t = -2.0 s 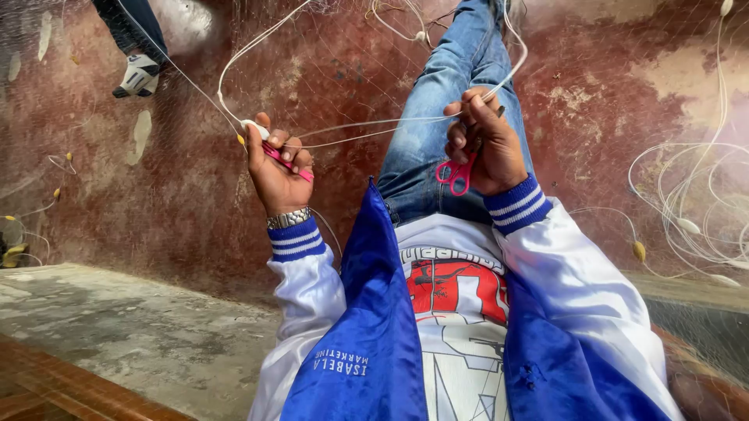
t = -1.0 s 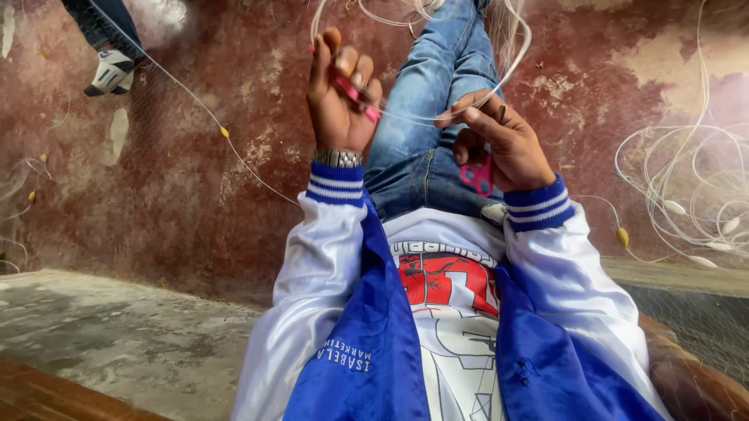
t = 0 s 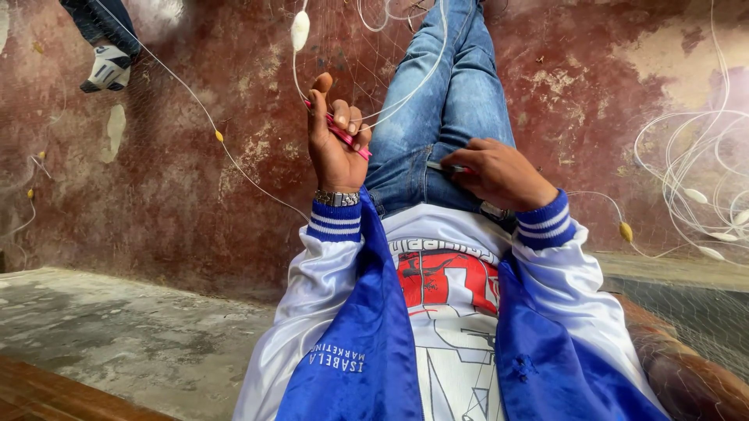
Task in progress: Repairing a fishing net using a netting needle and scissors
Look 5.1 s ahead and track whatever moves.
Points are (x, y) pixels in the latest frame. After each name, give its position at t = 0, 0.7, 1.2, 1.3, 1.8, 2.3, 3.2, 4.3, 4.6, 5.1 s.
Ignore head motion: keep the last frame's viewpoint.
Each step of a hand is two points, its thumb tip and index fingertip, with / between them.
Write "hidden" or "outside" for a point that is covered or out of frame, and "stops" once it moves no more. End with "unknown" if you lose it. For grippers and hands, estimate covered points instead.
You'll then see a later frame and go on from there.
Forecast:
pink netting needle: (339, 131) (365, 133) (390, 146) (396, 129) (400, 79) (394, 77) (516, 46) (448, 66) (463, 57) (451, 69)
fishing net with white float line: (363, 120) (373, 116) (332, 97) (319, 87) (352, 104) (361, 118) (368, 118) (367, 128) stops
left hand: (314, 94)/(328, 77) (337, 94)/(356, 79) (301, 85)/(302, 65) (295, 76)/(284, 51) (329, 69)/(355, 43) (358, 84)/(361, 100) (377, 90)/(352, 109) (371, 93)/(355, 105) (365, 93)/(349, 112) (369, 101)/(350, 115)
right hand: (450, 178)/(441, 167) (389, 175)/(393, 165) (414, 162)/(403, 152) (422, 151)/(411, 136) (421, 84)/(410, 82) (418, 87)/(416, 79) (538, 16)/(526, 21) (425, 74)/(425, 80) (426, 71)/(427, 79) (417, 81)/(417, 91)

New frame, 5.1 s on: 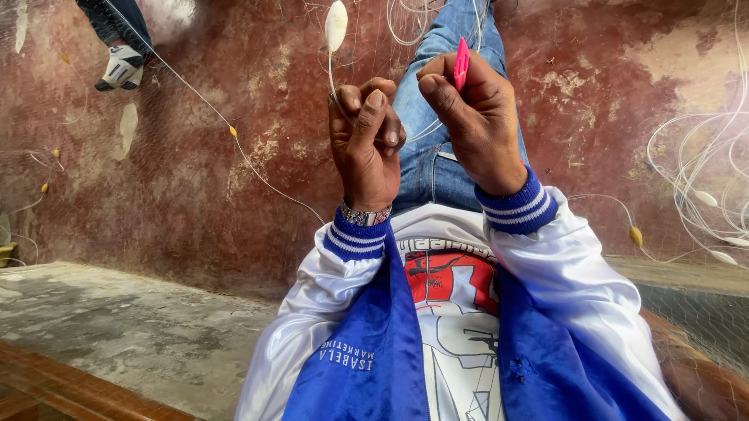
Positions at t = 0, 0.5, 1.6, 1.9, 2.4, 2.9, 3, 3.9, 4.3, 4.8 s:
pink netting needle: (461, 66) (456, 67) (432, 71) (416, 86) (396, 113) (423, 132) (423, 130) (378, 255) (509, 192) (475, 202)
left hand: (378, 98)/(358, 111) (382, 99)/(361, 113) (376, 99)/(355, 117) (381, 100)/(357, 116) (394, 102)/(370, 114) (383, 92)/(356, 113) (383, 93)/(357, 113) (381, 96)/(357, 115) (370, 99)/(346, 109) (407, 104)/(380, 113)
right hand: (427, 78)/(427, 88) (424, 80)/(425, 90) (437, 78)/(429, 71) (427, 86)/(422, 82) (400, 117)/(383, 95) (421, 127)/(417, 137) (420, 122)/(419, 131) (390, 262)/(362, 234) (509, 201)/(494, 180) (479, 218)/(445, 198)

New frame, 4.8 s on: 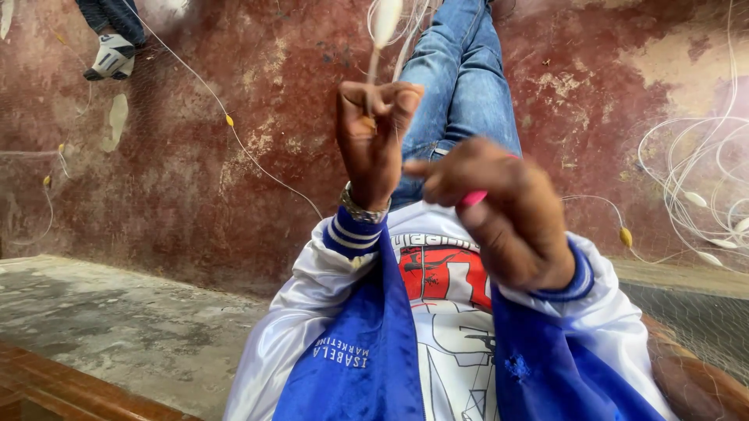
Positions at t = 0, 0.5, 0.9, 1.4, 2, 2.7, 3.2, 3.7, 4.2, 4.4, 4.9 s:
pink netting needle: (474, 199) (415, 90) (404, 92) (609, 233) (475, 126) (415, 107) (420, 109) (396, 105) (532, 148) (606, 169) (433, 112)
fishing net with white float line: (377, 115) (374, 126) (378, 121) (380, 125) (378, 124) (375, 122) (373, 120) (376, 120) (382, 119) (382, 123) (386, 129)
left hand: (405, 100)/(377, 108) (380, 90)/(376, 105) (402, 105)/(388, 112) (393, 100)/(371, 109) (369, 101)/(352, 109) (391, 114)/(374, 118) (383, 110)/(367, 116) (403, 120)/(380, 121) (396, 112)/(376, 118) (393, 117)/(378, 120) (383, 101)/(383, 120)
right hand: (478, 215)/(443, 194) (425, 84)/(429, 81) (406, 96)/(401, 71) (607, 244)/(588, 198) (484, 124)/(475, 120) (429, 115)/(413, 89) (434, 111)/(426, 85) (410, 112)/(404, 92) (580, 173)/(556, 144) (617, 209)/(637, 155) (451, 101)/(450, 89)

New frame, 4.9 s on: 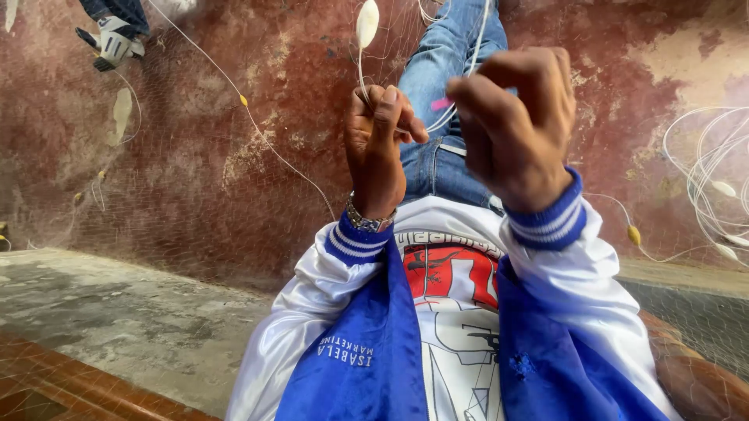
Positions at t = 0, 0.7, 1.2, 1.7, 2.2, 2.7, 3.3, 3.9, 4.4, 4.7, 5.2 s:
pink netting needle: (442, 104) (472, 83) (569, 23) (557, 77) (431, 82) (399, 108) (354, 227) (478, 72) (434, 60) (405, 81) (355, 210)
left hand: (390, 93)/(390, 113) (404, 100)/(394, 108) (431, 114)/(396, 107) (419, 98)/(391, 100) (375, 89)/(380, 99) (403, 101)/(397, 104) (405, 102)/(384, 98) (396, 113)/(372, 106) (405, 120)/(379, 115) (418, 122)/(397, 112) (402, 89)/(376, 101)
right hand: (461, 93)/(460, 81) (483, 85)/(455, 80) (579, 33)/(570, 19) (561, 81)/(554, 66) (436, 90)/(432, 88) (402, 116)/(400, 90) (344, 227)/(331, 228) (490, 73)/(487, 55) (454, 57)/(446, 49) (410, 81)/(410, 64) (370, 209)/(359, 191)

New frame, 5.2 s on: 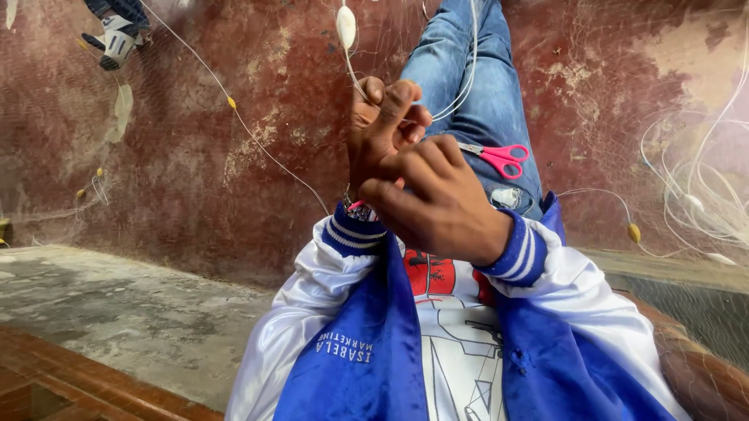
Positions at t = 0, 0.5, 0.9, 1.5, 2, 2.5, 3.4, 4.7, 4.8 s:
pink netting needle: (357, 206) (439, 86) (461, 101) (610, 99) (473, 143) (436, 79) (434, 79) (453, 195) (465, 182)
fishing net with white float line: (389, 112) (383, 112) (386, 112) (384, 114) (387, 117) (373, 118) (379, 116) (369, 111) (366, 108)
left hand: (404, 84)/(378, 96) (409, 93)/(377, 102) (409, 93)/(385, 102) (412, 95)/(378, 104) (410, 92)/(403, 88) (390, 84)/(396, 88) (400, 84)/(409, 94) (377, 67)/(385, 70) (359, 68)/(377, 71)
right hand: (371, 205)/(361, 187) (437, 86)/(440, 84) (452, 103)/(441, 90) (628, 97)/(593, 89) (481, 155)/(446, 150) (435, 70)/(438, 64) (436, 84)/(439, 54) (449, 211)/(442, 164) (455, 198)/(453, 153)

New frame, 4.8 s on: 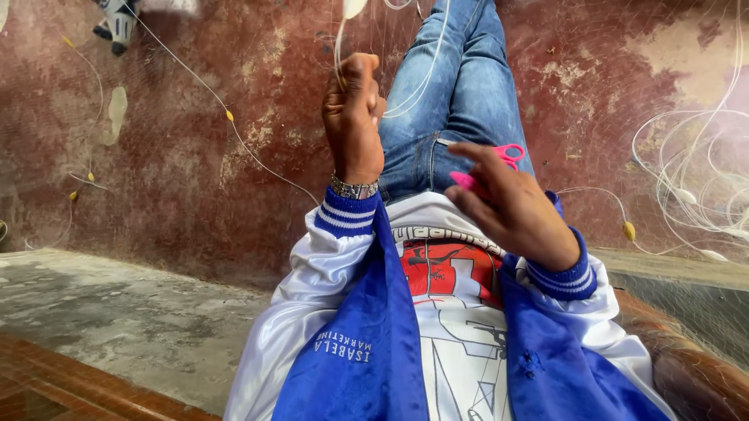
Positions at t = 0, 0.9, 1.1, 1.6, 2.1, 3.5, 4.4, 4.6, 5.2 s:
pink-handled scissors: (495, 154) (495, 154) (456, 143) (473, 141) (454, 74) (432, 78) (443, 93) stops
pink netting needle: (463, 180) (400, 125) (384, 125) (373, 127) (371, 123) (375, 121) stops
left hand: (359, 64)/(377, 68) (360, 89)/(374, 80) (350, 84)/(366, 77) (338, 80)/(354, 74) (339, 82)/(359, 84) (351, 86)/(371, 91) (353, 92)/(373, 93) (350, 93)/(368, 91) (361, 92)/(379, 85)
right hand: (454, 196)/(451, 151) (478, 91)/(477, 97) (461, 141)/(471, 136) (474, 144)/(482, 136) (446, 71)/(445, 74) (429, 76)/(432, 80) (418, 87)/(423, 83) stops

